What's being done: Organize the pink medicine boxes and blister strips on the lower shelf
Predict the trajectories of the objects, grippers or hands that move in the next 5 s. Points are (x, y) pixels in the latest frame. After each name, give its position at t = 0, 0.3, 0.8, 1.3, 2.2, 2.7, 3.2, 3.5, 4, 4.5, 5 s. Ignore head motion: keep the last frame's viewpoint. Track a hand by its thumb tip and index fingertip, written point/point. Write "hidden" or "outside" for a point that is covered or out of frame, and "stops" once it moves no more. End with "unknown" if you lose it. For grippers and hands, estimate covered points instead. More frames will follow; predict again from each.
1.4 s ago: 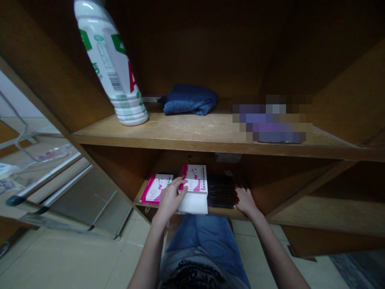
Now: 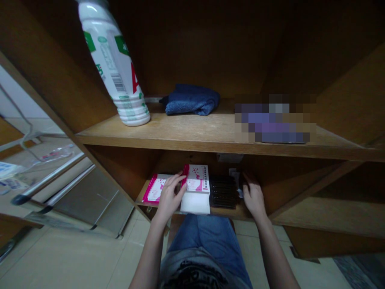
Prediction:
pink and white medicine box: (156, 189) (164, 190) (161, 189) (159, 184) (198, 172) stops
left hand: (185, 184)/(187, 178) (162, 179)/(161, 175) (157, 187)/(151, 180) (156, 182)/(149, 173) (192, 176)/(184, 164) (190, 180)/(185, 169) (191, 181)/(183, 168) (190, 182)/(182, 169) (190, 182)/(180, 167) (190, 185)/(179, 168) (187, 190)/(177, 171)
right hand: (246, 183)/(241, 172) (232, 198)/(228, 190) (157, 225)/(170, 197) (157, 221)/(168, 190) (209, 192)/(212, 176) (212, 191)/(210, 185) (211, 193)/(209, 185) (211, 194)/(210, 185) (210, 196)/(211, 185) (210, 196)/(211, 190) (204, 219)/(199, 205)

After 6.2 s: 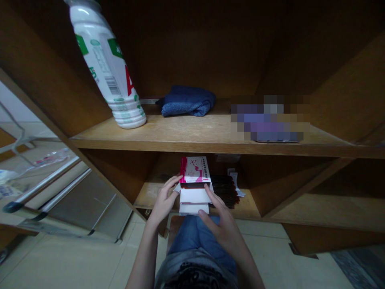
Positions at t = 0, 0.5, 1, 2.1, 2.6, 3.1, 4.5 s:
pink and white medicine box: (195, 173) (195, 172) (196, 172) (196, 171) (195, 171) (172, 169) (195, 173)
blister tray of dark brown vials: hidden hidden hidden (197, 195) (197, 202) (201, 219) (230, 191)
left hand: (177, 189)/(183, 177) (179, 176)/(180, 172) (183, 178)/(185, 177) (180, 179)/(173, 168) (182, 181)/(171, 169) (158, 171)/(154, 167) (183, 176)/(181, 170)
right hand: (200, 211)/(205, 185) (207, 196)/(198, 189) (209, 194)/(199, 186) (208, 194)/(200, 190) (207, 200)/(204, 189) (219, 218)/(212, 207) (233, 185)/(236, 181)

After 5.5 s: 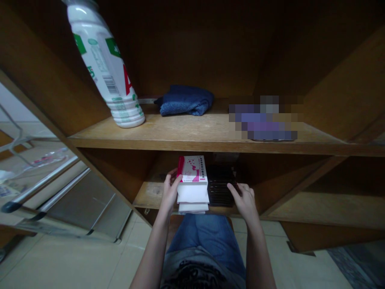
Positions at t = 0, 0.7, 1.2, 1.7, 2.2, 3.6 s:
folded white paper leaflet: hidden hidden hidden (205, 188) (204, 188) (244, 181)
right hand: (229, 185)/(228, 185) (183, 205)/(178, 191) (176, 203)/(181, 185) (178, 214)/(182, 186) (182, 211)/(189, 182) (233, 189)/(244, 179)

